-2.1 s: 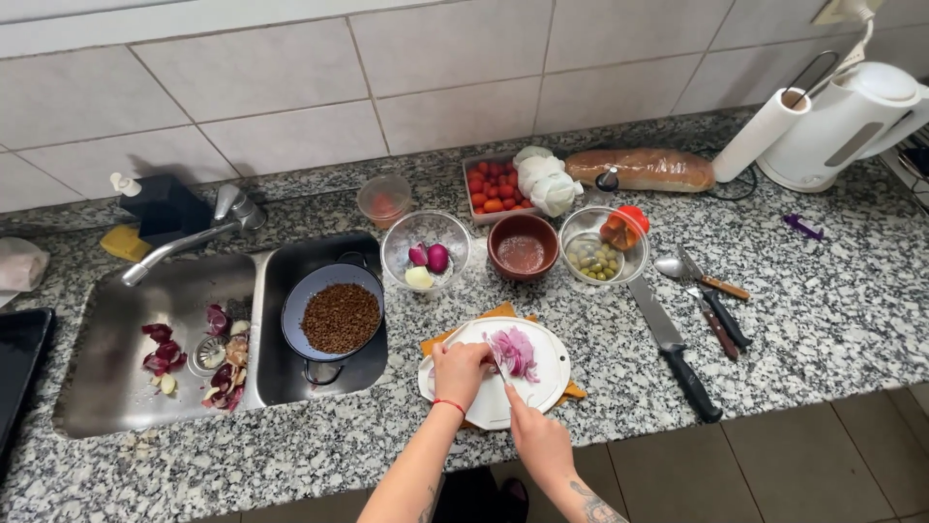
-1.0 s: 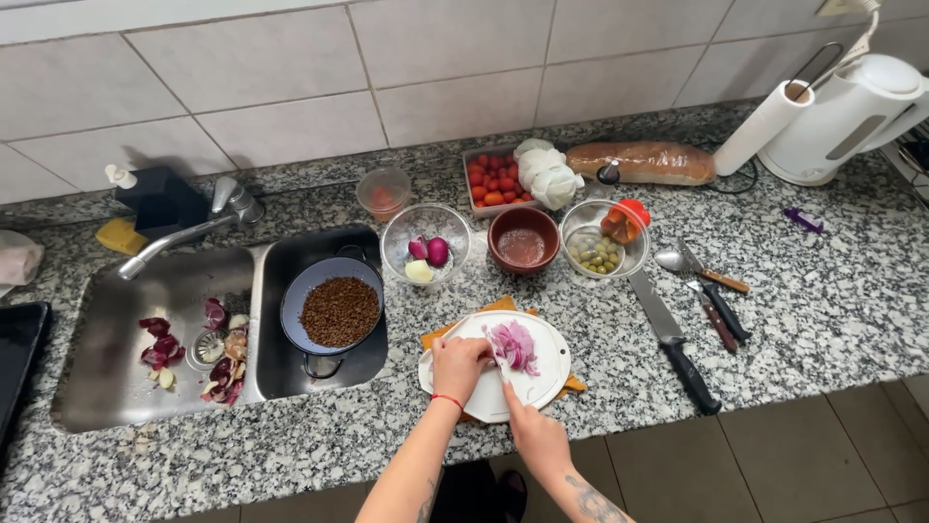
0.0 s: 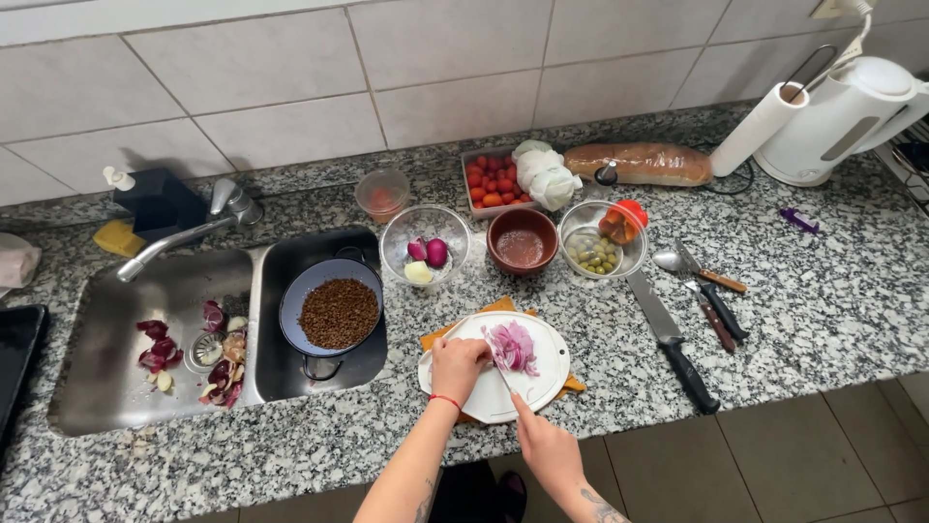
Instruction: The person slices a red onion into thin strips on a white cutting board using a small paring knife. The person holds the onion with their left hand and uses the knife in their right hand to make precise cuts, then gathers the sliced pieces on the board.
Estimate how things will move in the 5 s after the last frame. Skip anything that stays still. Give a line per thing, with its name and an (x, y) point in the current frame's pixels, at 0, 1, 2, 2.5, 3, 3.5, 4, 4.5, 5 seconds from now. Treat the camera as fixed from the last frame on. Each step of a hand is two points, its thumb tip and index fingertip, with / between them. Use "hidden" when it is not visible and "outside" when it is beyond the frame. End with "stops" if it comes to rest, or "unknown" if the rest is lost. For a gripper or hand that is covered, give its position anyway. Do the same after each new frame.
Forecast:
small paring knife: (507, 382) (502, 371) (522, 370) (547, 398) (560, 389) (533, 323) (555, 334) (559, 351) (567, 390)
pile of red onion slices: (512, 346) (512, 346) (512, 346) (512, 348) (509, 347) (523, 350) stops
left hand: (483, 354)/(487, 363) (484, 356)/(484, 361) (517, 378)/(514, 381) (464, 336)/(501, 330) (476, 350)/(489, 320) (507, 373)/(515, 331) (517, 353)/(521, 350) (536, 364)/(524, 363) (445, 401)/(442, 352)
right hand: (519, 426)/(515, 394) (513, 414)/(509, 383) (529, 393)/(541, 392) (570, 424)/(571, 420) (576, 413)/(572, 409) (531, 379)/(541, 343) (545, 376)/(561, 354) (568, 369)/(575, 383) (581, 413)/(578, 396)

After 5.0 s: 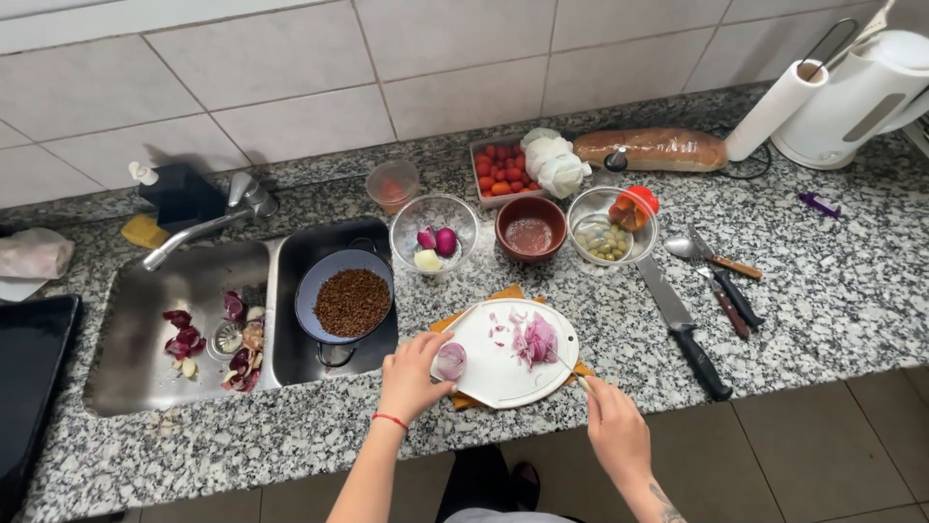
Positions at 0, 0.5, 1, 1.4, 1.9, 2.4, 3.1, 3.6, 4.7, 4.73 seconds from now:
small paring knife: (575, 375) (579, 374) (575, 377) (556, 389) (554, 390) (525, 386) (506, 374) (534, 398) (514, 359) (512, 356)
red onion half: (450, 360) (453, 361) (490, 362) (490, 367) (487, 360) (493, 366) (493, 365) (496, 367) (495, 353) (494, 354)
left hand: (453, 384)/(451, 337) (453, 377)/(459, 343) (497, 384)/(488, 352) (501, 392)/(485, 343) (492, 382)/(491, 341) (490, 383)/(506, 353) (491, 374)/(502, 357) (492, 379)/(501, 355) (498, 365)/(499, 344) (498, 365)/(499, 344)
right hand: (589, 398)/(586, 381) (593, 400)/(590, 382) (585, 398)/(581, 379) (570, 414)/(565, 392) (566, 415)/(562, 395) (549, 414)/(533, 389) (534, 402)/(510, 376) (568, 432)/(548, 406) (528, 390)/(517, 362) (527, 388)/(517, 361)

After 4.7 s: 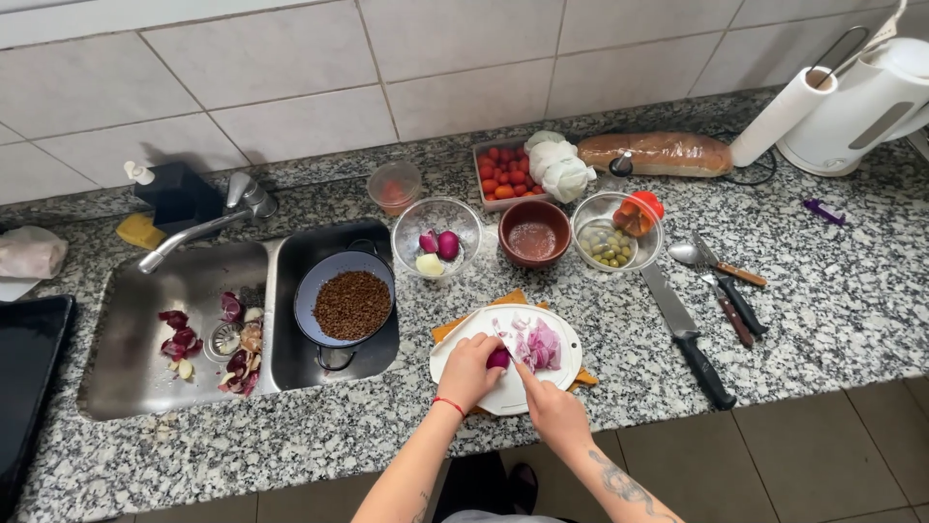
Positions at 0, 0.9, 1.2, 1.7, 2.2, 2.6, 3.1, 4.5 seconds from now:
small paring knife: (515, 362) (523, 380) (525, 373) (522, 373) (520, 369) (517, 362) (526, 369) (521, 371)
right hand: (531, 394)/(520, 366) (546, 418)/(531, 388) (539, 406)/(531, 375) (539, 409)/(531, 379) (536, 402)/(526, 373) (530, 395)/(521, 369) (542, 408)/(535, 377) (535, 407)/(528, 377)

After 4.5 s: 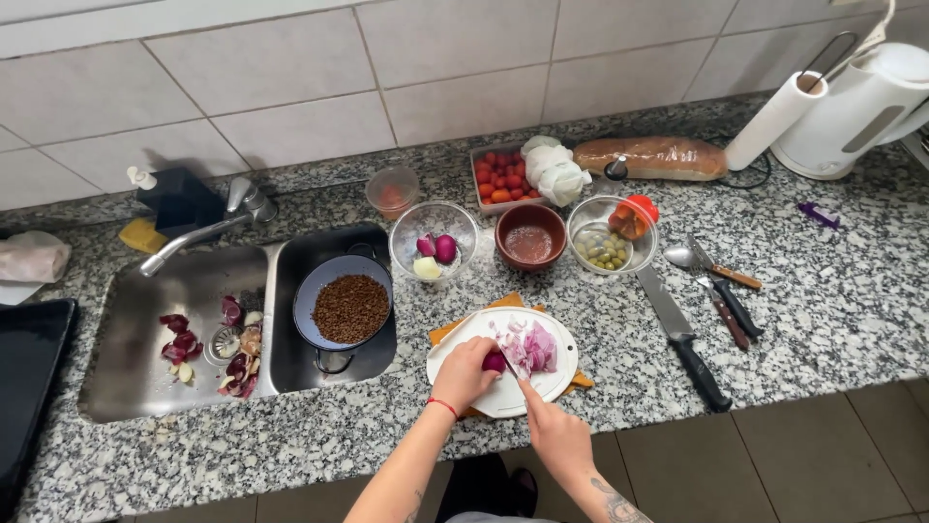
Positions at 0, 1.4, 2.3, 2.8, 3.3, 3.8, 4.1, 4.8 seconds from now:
right hand: (530, 410)/(522, 380) (530, 408)/(520, 378) (536, 417)/(529, 385) (529, 403)/(521, 376) (521, 388)/(513, 364) (532, 402)/(525, 374) (532, 407)/(523, 377) (530, 413)/(521, 383)

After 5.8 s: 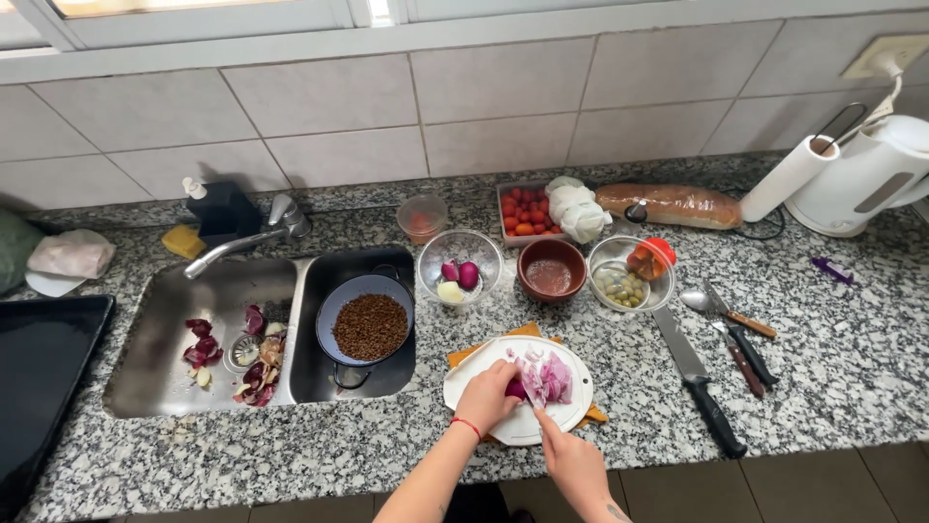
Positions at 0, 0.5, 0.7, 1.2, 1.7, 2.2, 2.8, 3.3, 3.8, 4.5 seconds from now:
left hand: (521, 401)/(519, 378) (520, 400)/(518, 378) (520, 399)/(519, 372) (520, 400)/(519, 375) (519, 399)/(517, 378) (518, 400)/(520, 372) (518, 401)/(517, 381) (520, 401)/(516, 380) (519, 403)/(518, 377) (532, 404)/(540, 393)
right hand: (545, 437)/(537, 410) (544, 432)/(537, 403) (539, 426)/(533, 401) (544, 432)/(538, 402) (540, 427)/(532, 400) (541, 438)/(531, 403) (543, 436)/(539, 406) (538, 422)/(531, 399) (539, 444)/(532, 414) (550, 427)/(558, 419)

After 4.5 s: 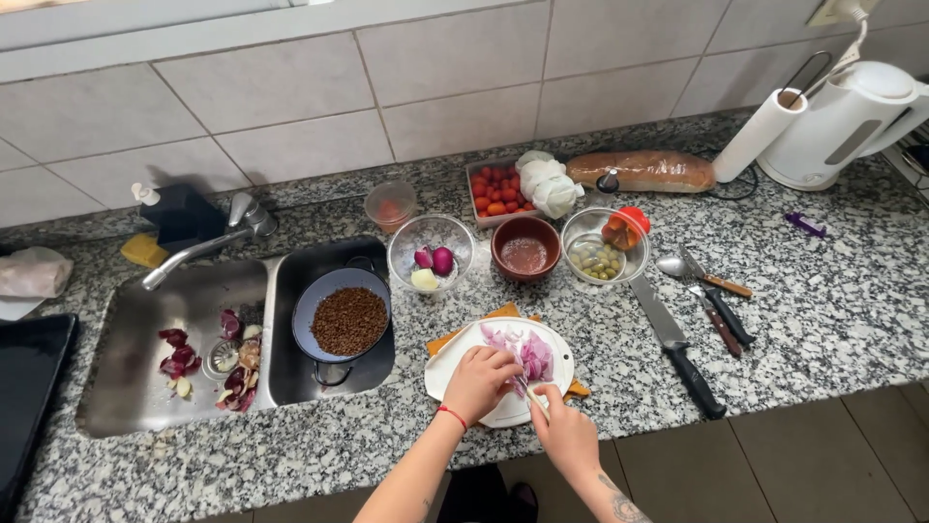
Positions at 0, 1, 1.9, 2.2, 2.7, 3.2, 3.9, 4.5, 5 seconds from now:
small paring knife: (530, 392) (515, 383) (508, 377) (507, 380) (527, 395) (559, 404) (517, 384) (508, 374) (507, 373)
red onion half: (507, 379) (492, 370) (491, 370) (491, 369) (498, 376) (496, 374) (494, 371) stops
left hand: (512, 386)/(519, 374) (497, 382)/(497, 360) (496, 381)/(491, 362) (497, 382)/(493, 363) (504, 380)/(508, 368) (513, 366)/(530, 366) (499, 381)/(496, 363) stops
right hand: (532, 406)/(539, 398) (531, 415)/(522, 388) (521, 406)/(513, 383) (524, 415)/(511, 385) (531, 407)/(531, 401) (575, 428)/(581, 429) (530, 417)/(524, 390) (519, 404)/(512, 380) (518, 402)/(510, 379)

